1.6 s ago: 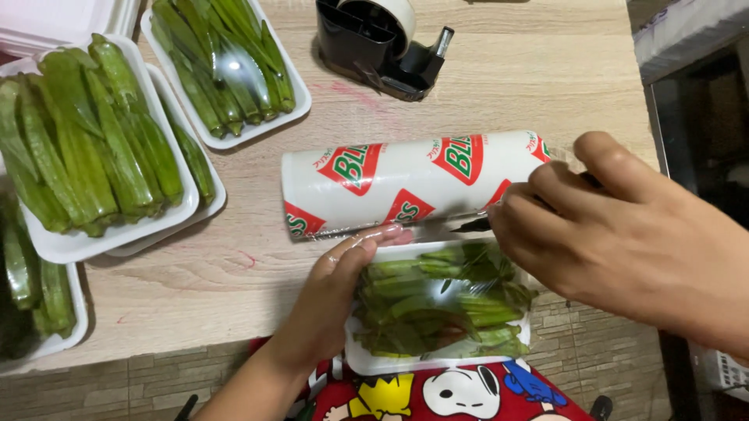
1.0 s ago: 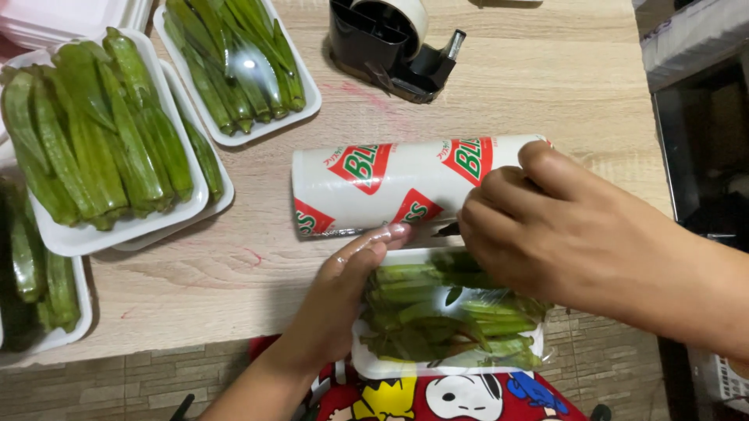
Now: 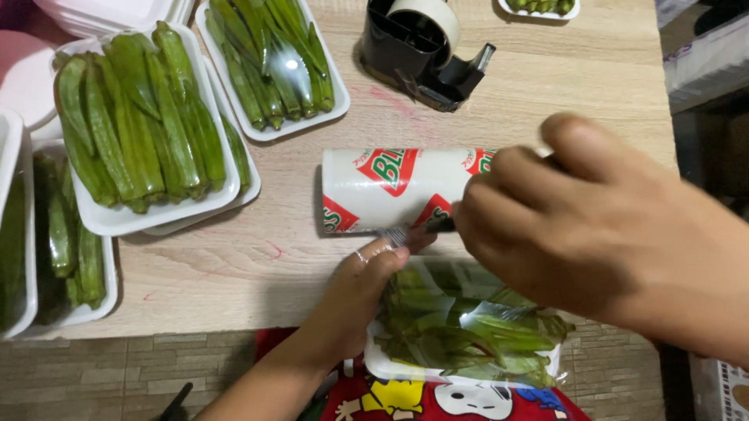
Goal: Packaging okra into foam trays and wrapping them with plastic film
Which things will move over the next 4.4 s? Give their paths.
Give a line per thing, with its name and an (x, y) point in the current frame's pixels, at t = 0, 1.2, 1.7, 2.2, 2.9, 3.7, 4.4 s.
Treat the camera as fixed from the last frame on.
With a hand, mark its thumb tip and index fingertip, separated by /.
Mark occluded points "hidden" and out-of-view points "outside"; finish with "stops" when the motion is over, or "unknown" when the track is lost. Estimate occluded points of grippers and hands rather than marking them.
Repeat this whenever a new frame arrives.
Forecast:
foam tray of okra with plastic film: (466, 322) (463, 327) (465, 332) (472, 327) (491, 370) (507, 414) outside
black utility knife: (442, 223) (404, 235) (330, 238) (604, 165) (598, 197) stops
left hand: (406, 254)/(436, 234) (404, 257)/(422, 254) (401, 289)/(412, 258) (403, 277)/(420, 237) (425, 337)/(413, 267) (427, 387)/(411, 296) (437, 410)/(415, 305)
right hand: (459, 203)/(508, 221) (429, 209)/(452, 216) (354, 207)/(374, 219) (610, 183)/(620, 161) (538, 302)/(521, 318) (549, 359)/(523, 347) (467, 359)/(474, 367)

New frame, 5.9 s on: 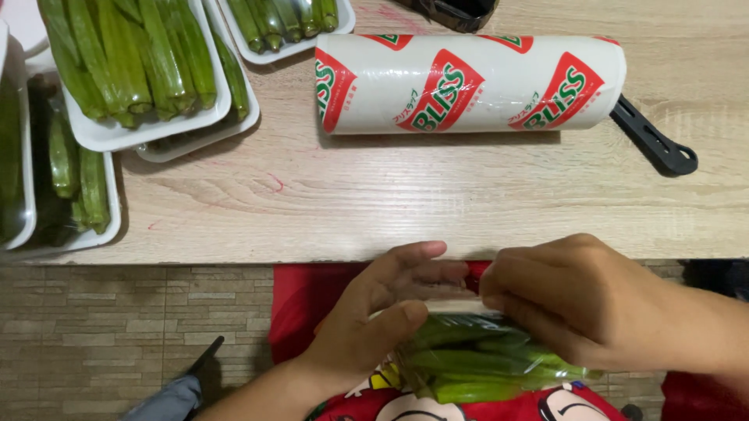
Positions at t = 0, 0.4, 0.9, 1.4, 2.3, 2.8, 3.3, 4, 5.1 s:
foam tray of okra with plastic film: (486, 353) (482, 352) (484, 336) (447, 264) (453, 265) (447, 275) (442, 280) (462, 300) (475, 313)
left hand: (425, 309)/(443, 252) (422, 303)/(444, 267) (400, 278)/(454, 274) (333, 242)/(385, 227) (325, 253)/(383, 220) (313, 241)/(374, 228) (307, 248)/(365, 239) (341, 274)/(393, 266) (346, 263)/(396, 270)
right hand: (492, 300)/(497, 307) (488, 307)/(502, 309) (508, 294)/(497, 285) (564, 204)/(552, 211) (589, 172)/(579, 189) (590, 177)/(585, 191) (555, 168)/(553, 185) (502, 280)/(505, 260) (587, 247)/(564, 257)

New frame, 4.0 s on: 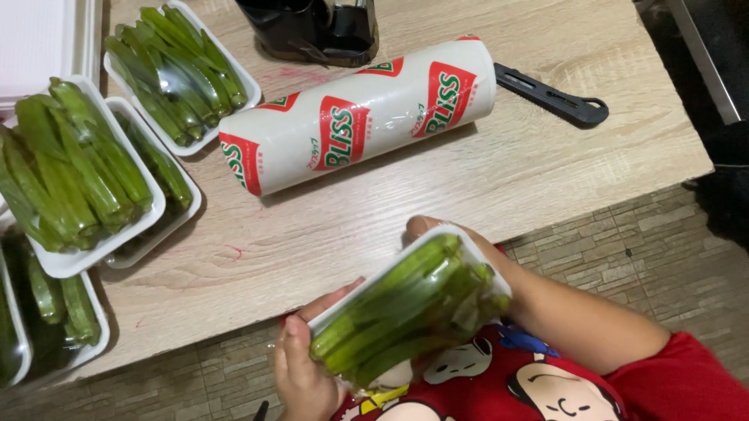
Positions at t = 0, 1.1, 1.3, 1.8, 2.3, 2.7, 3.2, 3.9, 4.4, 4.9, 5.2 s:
foam tray of okra with plastic film: (406, 310) (418, 318) (416, 316) (418, 309) (364, 237) (396, 200) (395, 211) (405, 224) (407, 241) stops
left hand: (292, 319)/(345, 297) (300, 307)/(353, 298) (303, 311)/(350, 303) (302, 281)/(356, 276) (442, 184)/(422, 113) (325, 156)/(325, 61) (333, 213)/(339, 185) (313, 161)/(317, 156) (313, 166)/(316, 157) (312, 169)/(314, 161) (316, 176)/(322, 170)
right hand: (426, 282)/(436, 261) (477, 232)/(472, 245) (461, 228)/(463, 244) (459, 228)/(412, 243) (419, 247)/(404, 162) (438, 214)/(426, 169) (442, 221)/(430, 171) (512, 214)/(454, 116) (386, 179)/(389, 176) (361, 136)/(371, 134) (355, 122)/(370, 137)

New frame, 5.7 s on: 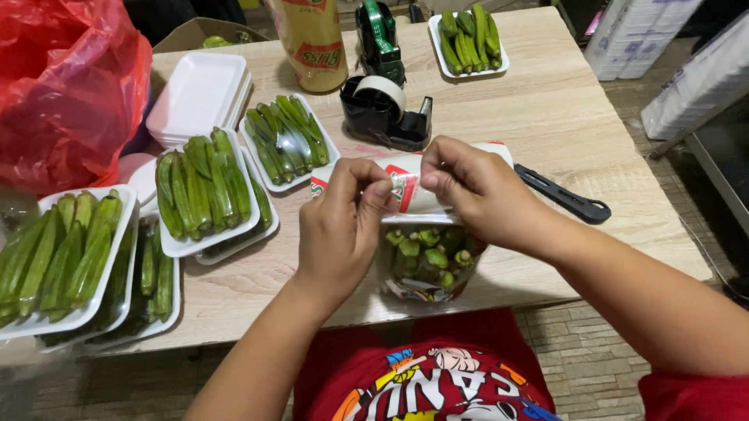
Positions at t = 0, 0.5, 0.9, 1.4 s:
left hand: (383, 182)/(383, 183) (382, 186)/(384, 186) (385, 207)/(390, 204) (392, 232)/(400, 210)
right hand: (424, 177)/(429, 183) (415, 194)/(419, 205) (410, 214)/(417, 224) (415, 223)/(425, 232)

